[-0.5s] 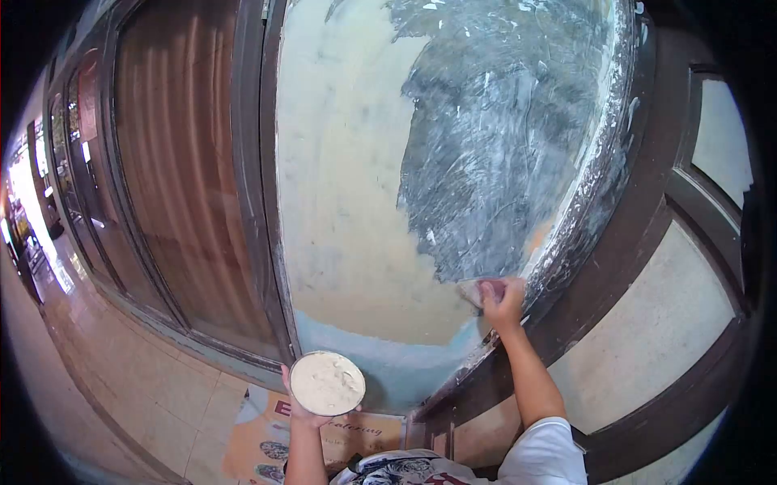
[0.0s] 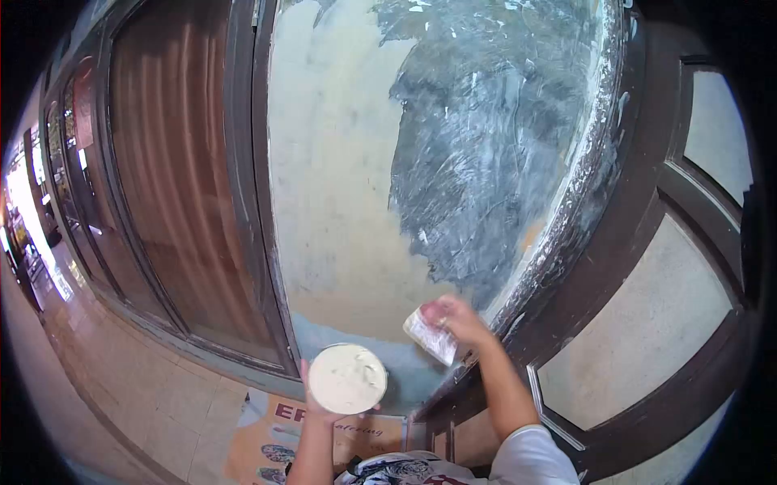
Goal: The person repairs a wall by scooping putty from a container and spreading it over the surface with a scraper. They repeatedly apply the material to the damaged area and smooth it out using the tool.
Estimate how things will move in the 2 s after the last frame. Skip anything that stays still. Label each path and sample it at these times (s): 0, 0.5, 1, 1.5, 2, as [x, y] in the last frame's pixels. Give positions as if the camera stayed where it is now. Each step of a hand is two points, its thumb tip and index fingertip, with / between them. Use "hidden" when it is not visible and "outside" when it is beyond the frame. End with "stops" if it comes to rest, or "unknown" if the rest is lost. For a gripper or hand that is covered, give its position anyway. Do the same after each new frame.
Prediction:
putty-smeared red scraper: [431, 331] [424, 364] [415, 366] [411, 376] [415, 374]
left hand: [300, 358]/[356, 350] [304, 350]/[363, 351] [297, 346]/[364, 350] [294, 348]/[366, 355] [305, 344]/[376, 357]
right hand: [428, 311]/[429, 306] [429, 354]/[426, 348] [427, 372]/[424, 366] [428, 400]/[412, 390] [426, 399]/[408, 390]

